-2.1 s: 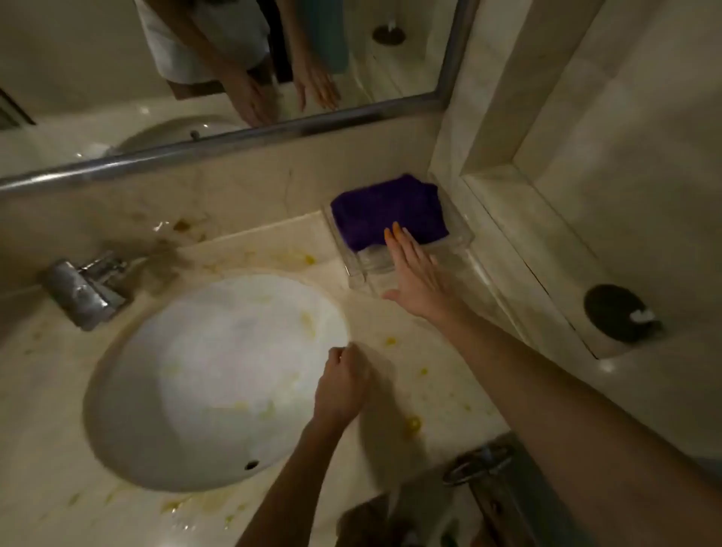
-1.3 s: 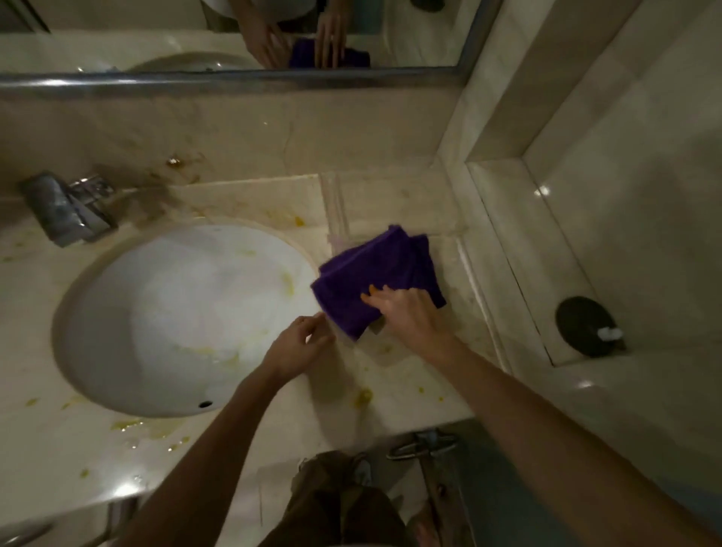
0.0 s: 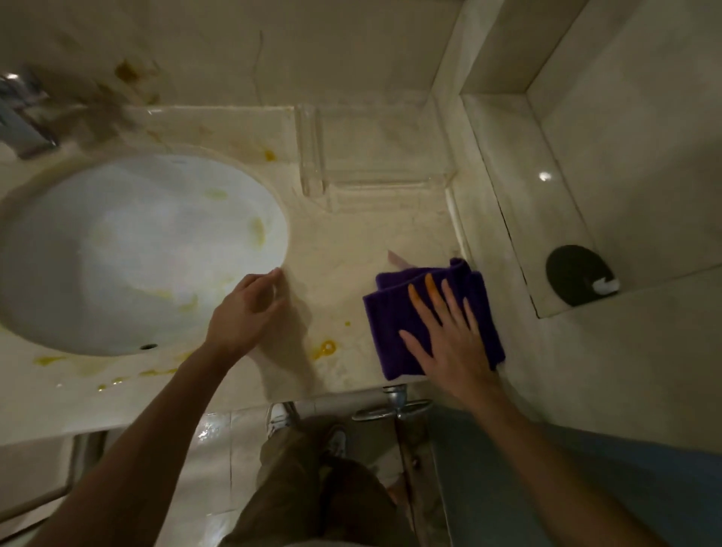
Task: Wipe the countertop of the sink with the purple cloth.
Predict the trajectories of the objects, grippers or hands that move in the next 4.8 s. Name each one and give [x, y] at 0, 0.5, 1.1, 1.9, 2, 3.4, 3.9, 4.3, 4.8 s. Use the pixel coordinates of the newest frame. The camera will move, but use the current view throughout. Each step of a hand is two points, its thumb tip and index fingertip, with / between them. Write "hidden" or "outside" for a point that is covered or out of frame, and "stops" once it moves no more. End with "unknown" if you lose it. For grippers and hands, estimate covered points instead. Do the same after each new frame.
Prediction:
purple cloth: [432, 319] [415, 252] [421, 265] [469, 263] [457, 222] [359, 307] [382, 318] [215, 341] [221, 362]
left hand: [284, 295]/[280, 270] [284, 296]/[280, 270] [286, 303]/[276, 269] [280, 315]/[272, 275] [280, 313]/[271, 272] [270, 296]/[271, 279] [202, 330]/[210, 320] [97, 336]/[106, 353] [82, 332]/[95, 347]
right hand: [407, 332]/[419, 289] [382, 281]/[403, 226] [408, 285]/[399, 254] [480, 298]/[473, 268] [464, 259]/[460, 227] [334, 319]/[337, 285] [356, 330]/[369, 290] [191, 366]/[198, 315] [205, 398]/[222, 335]

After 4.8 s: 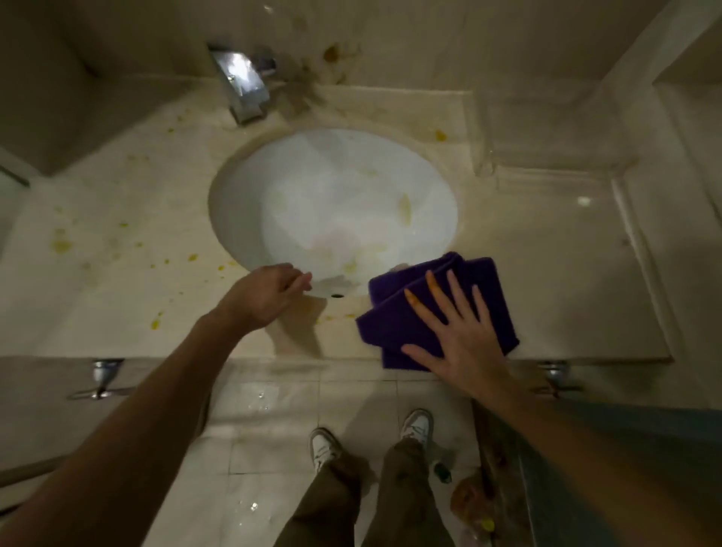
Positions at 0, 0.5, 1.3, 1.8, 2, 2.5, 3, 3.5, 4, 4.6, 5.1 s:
purple cloth: [437, 311] [209, 290] [34, 270] [157, 292] [92, 238] [125, 240] [148, 176] [124, 126] [160, 145] [182, 135] [122, 95]
left hand: [309, 273]/[305, 289] [55, 314]/[31, 301] outside [68, 296]/[64, 282] [54, 286]/[26, 270] [39, 264]/[43, 260] [98, 220]/[77, 203] [104, 219]/[74, 193] [101, 221]/[72, 194] stops
right hand: [405, 344]/[414, 292] [186, 318]/[190, 272] outside [134, 336]/[122, 291] [64, 278]/[50, 240] [101, 273]/[95, 235] [115, 200]/[124, 167] [93, 144]/[105, 114] [140, 164]/[141, 132] [153, 150]/[175, 113] [121, 117]/[109, 102]

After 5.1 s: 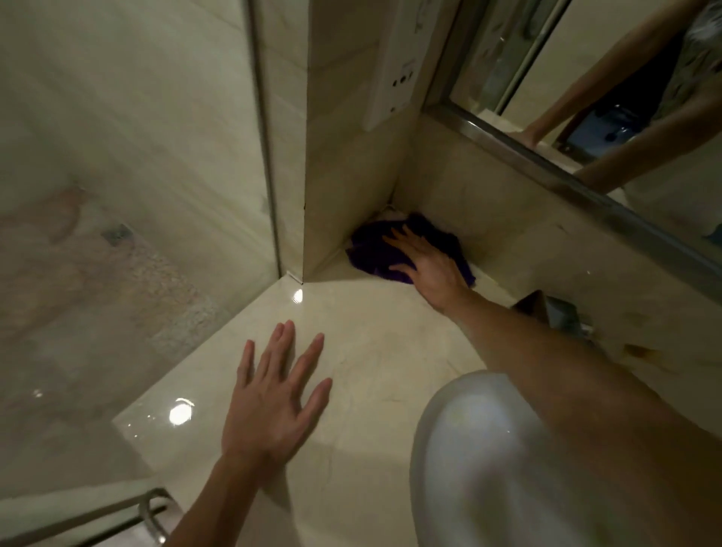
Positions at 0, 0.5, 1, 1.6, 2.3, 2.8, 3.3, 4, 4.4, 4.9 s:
purple cloth: [406, 248] [435, 236] [461, 239] [493, 244] [436, 223] [633, 308] [588, 332] [676, 442] [624, 413] outside
left hand: [327, 379]/[321, 331] [325, 380]/[319, 332] [325, 379]/[316, 332] [325, 381]/[317, 334] [326, 379]/[319, 331] [372, 386]/[362, 342] [455, 386]/[453, 346] [458, 392]/[456, 349] stops
right hand: [392, 265]/[389, 242] [466, 263]/[453, 245] [490, 256]/[467, 229] [525, 277]/[491, 261] [461, 249]/[447, 227] [671, 332]/[626, 308] [651, 327]/[628, 314] [644, 445]/[656, 419] [584, 402]/[587, 379] [685, 500]/[717, 476]

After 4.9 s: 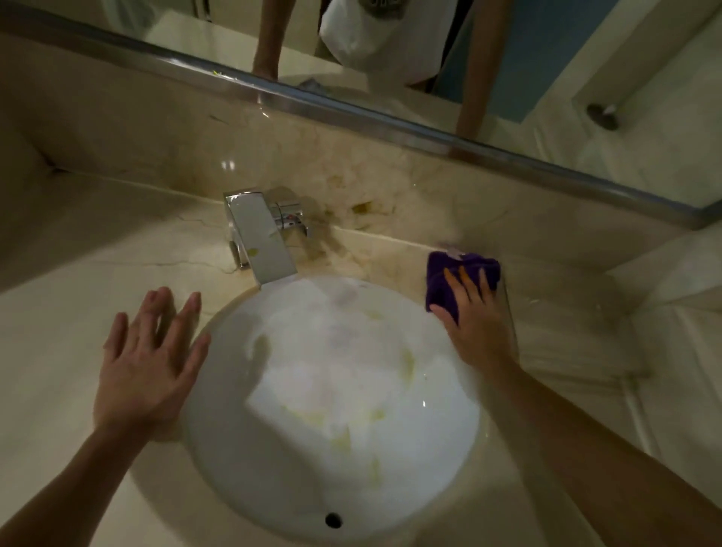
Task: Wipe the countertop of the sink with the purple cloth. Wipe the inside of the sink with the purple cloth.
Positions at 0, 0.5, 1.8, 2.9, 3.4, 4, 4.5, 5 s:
purple cloth: [463, 284] [459, 279] [422, 299] [303, 452] [249, 359] [356, 327] [325, 397] [381, 368]
right hand: [433, 305]/[449, 274] [433, 268]/[447, 261] [416, 326]/[402, 304] [295, 494]/[271, 464] [225, 396]/[216, 358] [370, 340]/[357, 331] [327, 433]/[303, 414] [385, 395]/[371, 371]

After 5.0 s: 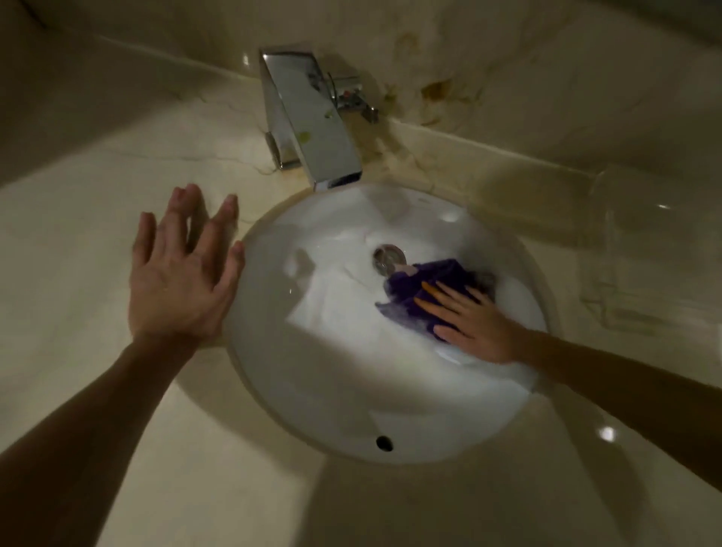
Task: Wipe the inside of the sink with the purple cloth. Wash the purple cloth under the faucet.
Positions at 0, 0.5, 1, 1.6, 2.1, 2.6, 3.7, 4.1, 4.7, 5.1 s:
purple cloth: [434, 295] [374, 327] [383, 251] [338, 269] [347, 286] [347, 286] [342, 299] [347, 295] [342, 258] [352, 259]
left hand: [239, 243]/[226, 194] [242, 241]/[225, 190] [241, 242]/[228, 193] [242, 245]/[229, 193] [243, 246]/[242, 226] [246, 319]/[256, 299] [328, 258]/[318, 252] [322, 247]/[326, 241] [360, 231]/[341, 212] [321, 277]/[326, 230]
right hand: [437, 324]/[422, 297] [326, 319]/[360, 303] [369, 290]/[373, 250] [305, 308]/[300, 256] [373, 149]/[375, 146] [408, 120]/[405, 106] [328, 223]/[351, 222] [356, 212]/[353, 227] [343, 202]/[351, 225] [384, 287]/[376, 260]

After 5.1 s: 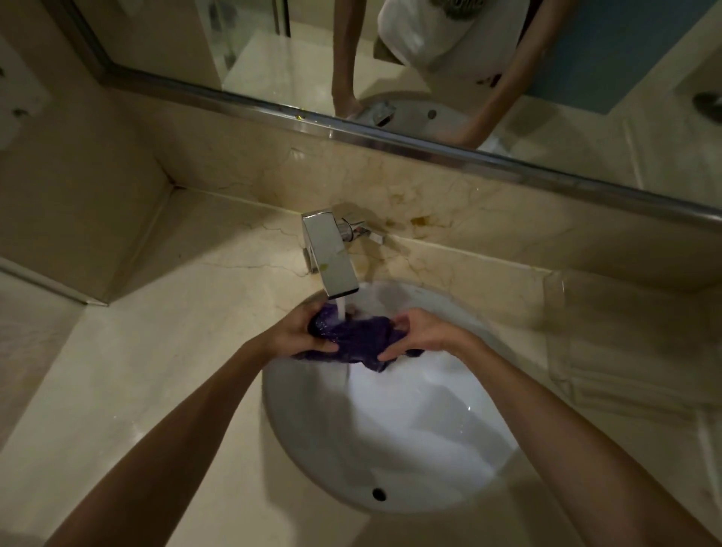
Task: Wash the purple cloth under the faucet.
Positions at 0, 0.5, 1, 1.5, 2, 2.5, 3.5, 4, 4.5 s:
purple cloth: [359, 337] [360, 336] [351, 329] [360, 328] [383, 347] [385, 338] [356, 333] [368, 341] [357, 325]
left hand: [334, 352]/[340, 315] [341, 315]/[334, 298] [326, 289]/[333, 290] [332, 320]/[332, 308] [332, 334]/[352, 329] [366, 356]/[365, 321] [338, 345]/[353, 323] [373, 392]/[367, 298] [334, 320]/[339, 300]
right hand: [380, 361]/[377, 338] [351, 307]/[361, 314] [385, 296]/[376, 301] [401, 297]/[390, 306] [406, 283]/[415, 293] [389, 304]/[395, 313] [349, 296]/[352, 299] [363, 297]/[353, 301] [378, 288]/[365, 287]

